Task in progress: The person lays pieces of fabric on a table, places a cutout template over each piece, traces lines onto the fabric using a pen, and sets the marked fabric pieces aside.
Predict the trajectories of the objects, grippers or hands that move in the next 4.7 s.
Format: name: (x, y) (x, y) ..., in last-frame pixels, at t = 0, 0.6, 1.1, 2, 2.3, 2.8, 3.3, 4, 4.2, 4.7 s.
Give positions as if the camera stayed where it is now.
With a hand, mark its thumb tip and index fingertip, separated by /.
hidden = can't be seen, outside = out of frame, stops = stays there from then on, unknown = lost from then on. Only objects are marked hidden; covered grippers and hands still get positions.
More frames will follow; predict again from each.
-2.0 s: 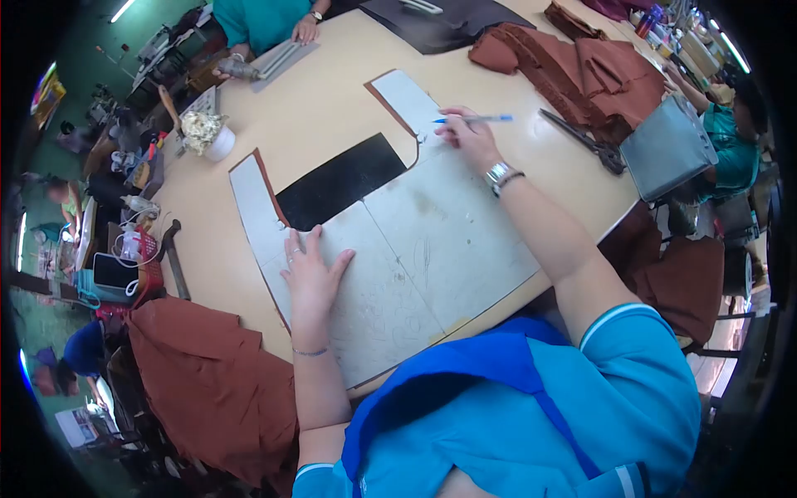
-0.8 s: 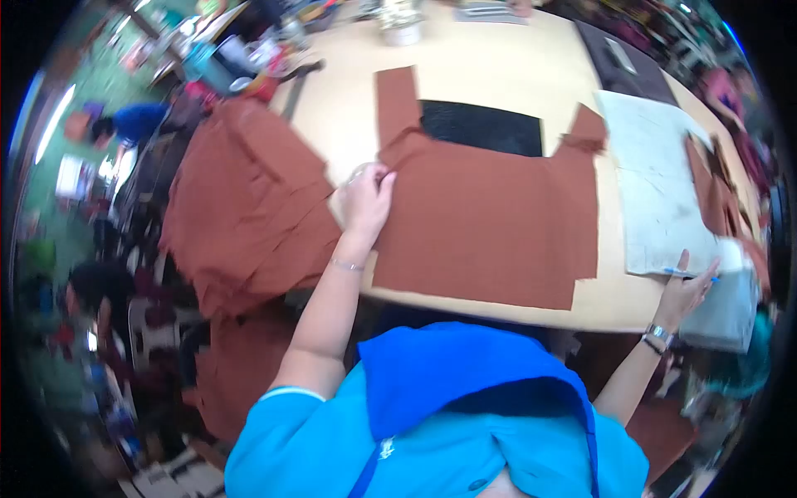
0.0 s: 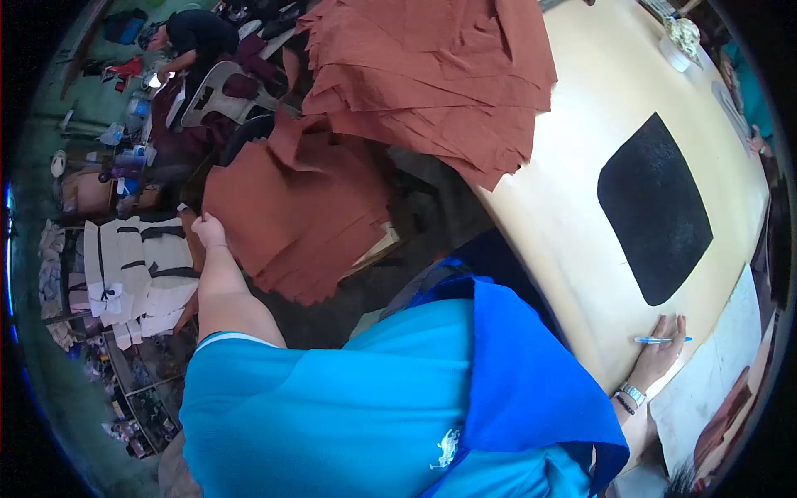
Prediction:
blue ballpoint pen: (663, 340) (664, 341) (670, 346) (689, 421) hidden hidden (666, 364) (662, 455) (670, 450) hidden
rust-brown fabric piece: (293, 205) (419, 272) (419, 272) hidden hidden hidden hidden hidden hidden hidden
rust-brown fabric piece: (423, 68) (423, 68) (560, 43) (648, 255) (679, 267) hidden (675, 226) (571, 295) stops
left hand: (202, 209)/(197, 215) (440, 26)/(406, 7) (683, 147)/(695, 151) (622, 236)/(626, 226) (691, 128)/(682, 111) unknown
right hand: (665, 319)/(680, 317) (666, 323)/(682, 322) (662, 314)/(698, 316) (702, 387)/(707, 391) unknown

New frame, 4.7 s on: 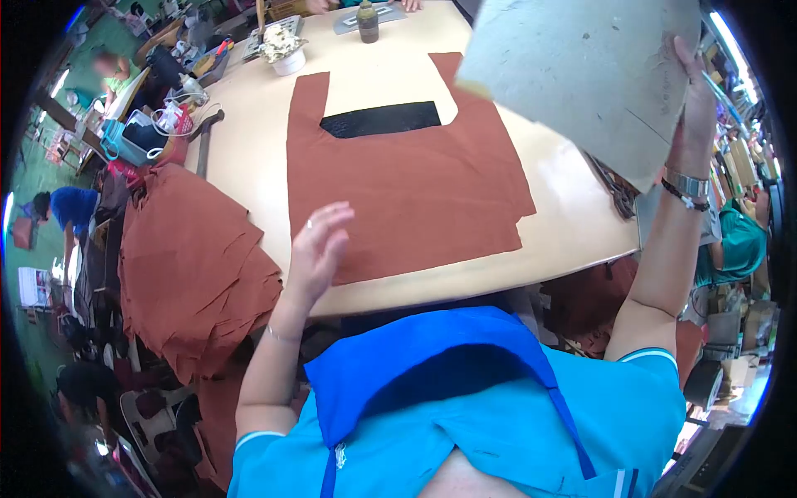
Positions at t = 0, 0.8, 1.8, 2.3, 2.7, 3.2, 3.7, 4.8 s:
white cutout template: (585, 68) (413, 202) (412, 192) (414, 193) (408, 192) (404, 196) (410, 195) (410, 205)
blue ballpoint pen: (720, 97) (532, 164) (522, 159) (530, 169) (532, 171) (536, 167) (533, 169) (472, 127)
left hand: (347, 235)/(350, 212) (306, 204)/(288, 190) (308, 195)/(288, 182) (300, 199)/(283, 181) (300, 198)/(284, 181) (305, 199)/(288, 184) (299, 199)/(285, 182) (392, 160)/(386, 132)
right hand: (678, 42)/(663, 29) (511, 163)/(517, 146) (500, 162)/(515, 149) (515, 164)/(520, 154) (516, 167)/(522, 155) (516, 167)/(522, 155) (515, 168)/(521, 158) (444, 124)/(443, 122)

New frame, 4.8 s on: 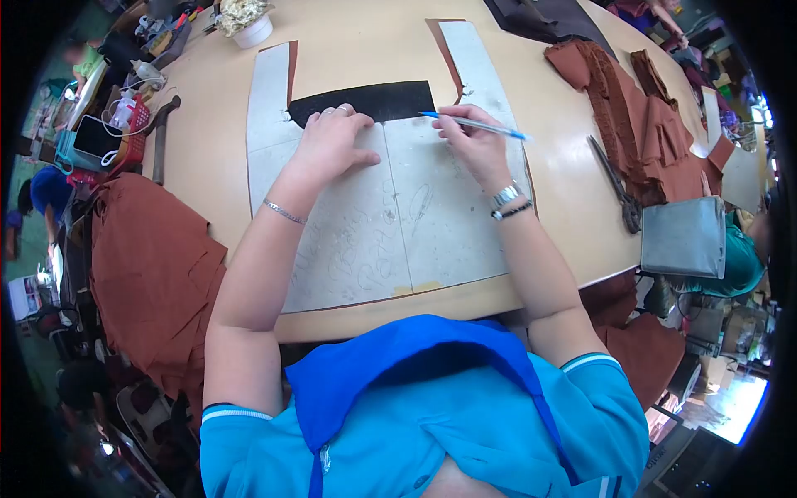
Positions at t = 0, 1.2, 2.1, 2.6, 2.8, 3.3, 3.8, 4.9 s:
white cutout template: (396, 205) (396, 205) (396, 205) (396, 205) (396, 205) (396, 205) (396, 205) (473, 171)
blue ballpoint pen: (476, 124) (423, 97) (318, 100) (512, 91) (505, 96) (503, 96) (503, 96) (633, 242)
left hand: (372, 159)/(366, 123) (339, 180)/(308, 137) (341, 181)/(303, 133) (343, 182)/(310, 136) (343, 182)/(310, 136) unknown
right hand: (441, 119)/(440, 114) (389, 95)/(390, 90) (296, 117)/(297, 113) (478, 86)/(479, 86) (479, 94)/(479, 96) (475, 94)/(477, 96) (476, 94)/(477, 96) (616, 200)/(618, 186)

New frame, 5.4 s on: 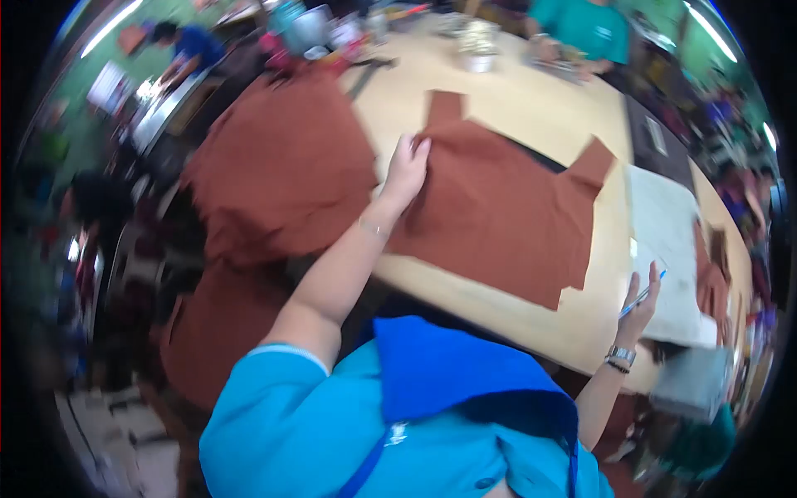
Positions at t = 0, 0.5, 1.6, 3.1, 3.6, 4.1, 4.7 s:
blue ballpoint pen: (643, 294) (587, 281) (586, 281) (686, 160) (694, 200) (594, 301) (660, 350)
rust-brown fabric piece: (498, 212) (203, 245) (194, 332) hidden hidden hidden hidden
rust-brown fabric piece: (284, 162) (284, 162) (303, 109) (588, 151) (622, 101) (532, 209) (492, 298)
left hand: (427, 141)/(425, 138) (129, 290)/(126, 289) (291, 128)/(289, 124) (507, 44)/(503, 40) (515, 60)/(518, 54) (450, 226)/(456, 221) (445, 287)/(452, 260)
right hand: (636, 275)/(657, 264) (576, 266)/(584, 252) (580, 266)/(586, 253) (682, 137)/(682, 131) (690, 178)/(692, 166) (589, 291)/(589, 285) (668, 334)/(664, 346)

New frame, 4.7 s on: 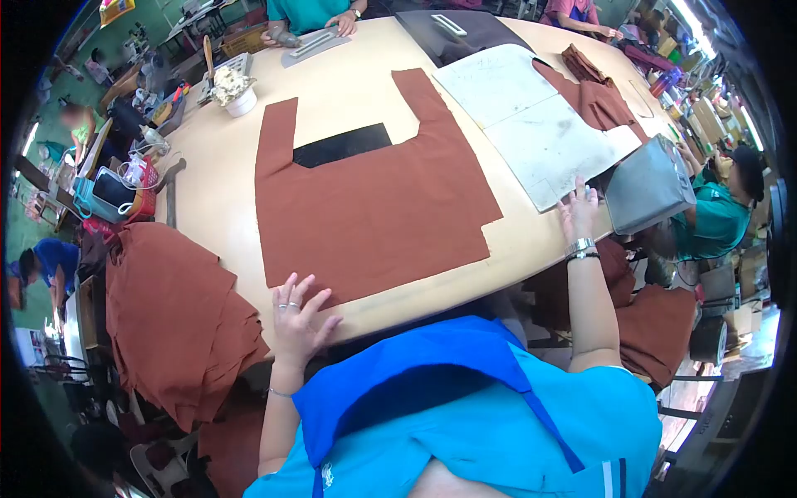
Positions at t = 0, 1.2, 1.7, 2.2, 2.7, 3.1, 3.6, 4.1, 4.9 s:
white cutout template: (529, 122) (372, 173) (378, 213) (376, 213) (376, 215) (375, 215) (381, 216) (381, 214) (381, 225)
blue ballpoint pen: (585, 193) (543, 129) (492, 181) (491, 182) (494, 180) (497, 180) (498, 182) (497, 165) (389, 144)
left hand: (339, 317)/(326, 293) (266, 218)/(262, 210) (279, 243)/(258, 230) (280, 241)/(260, 226) (273, 241)/(257, 227) (276, 241)/(258, 226) (276, 243)/(258, 228) (348, 182)/(340, 157) (349, 185)/(341, 162)
right hand: (580, 176)/(587, 185) (495, 117)/(484, 101) (471, 182)/(483, 164) (468, 183)/(482, 162) (477, 183)/(482, 171) (479, 182)/(481, 171) (479, 182)/(483, 171) (486, 146)/(468, 148) (364, 153)/(369, 151)

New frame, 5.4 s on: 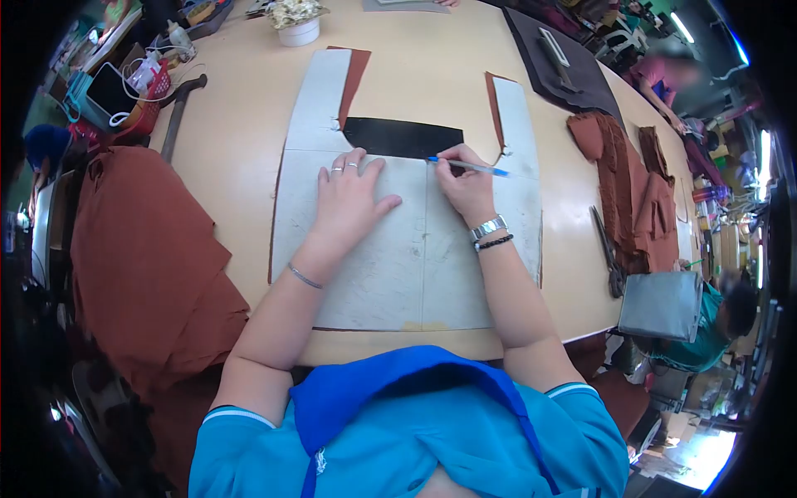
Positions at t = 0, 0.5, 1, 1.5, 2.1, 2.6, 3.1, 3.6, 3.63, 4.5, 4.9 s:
white cutout template: (421, 239) (421, 239) (421, 239) (421, 239) (421, 239) (421, 239) (420, 267) (396, 267) stops
blue ballpoint pen: (468, 166) (386, 121) (381, 122) (508, 143) (538, 166) (559, 170) (459, 149) (369, 109) (368, 110) (388, 127) (380, 120)
left hand: (395, 201)/(377, 162) (392, 205)/(357, 152) unknown
right hand: (439, 160)/(441, 158) (354, 127)/(357, 126) (349, 130)/(350, 127) (475, 131)/(474, 130) (513, 156)/(514, 159) (541, 153)/(536, 146) (433, 132)/(441, 127) (347, 108)/(360, 100) (347, 107)/(359, 100) (356, 112)/(355, 104) (349, 128)/(354, 127)

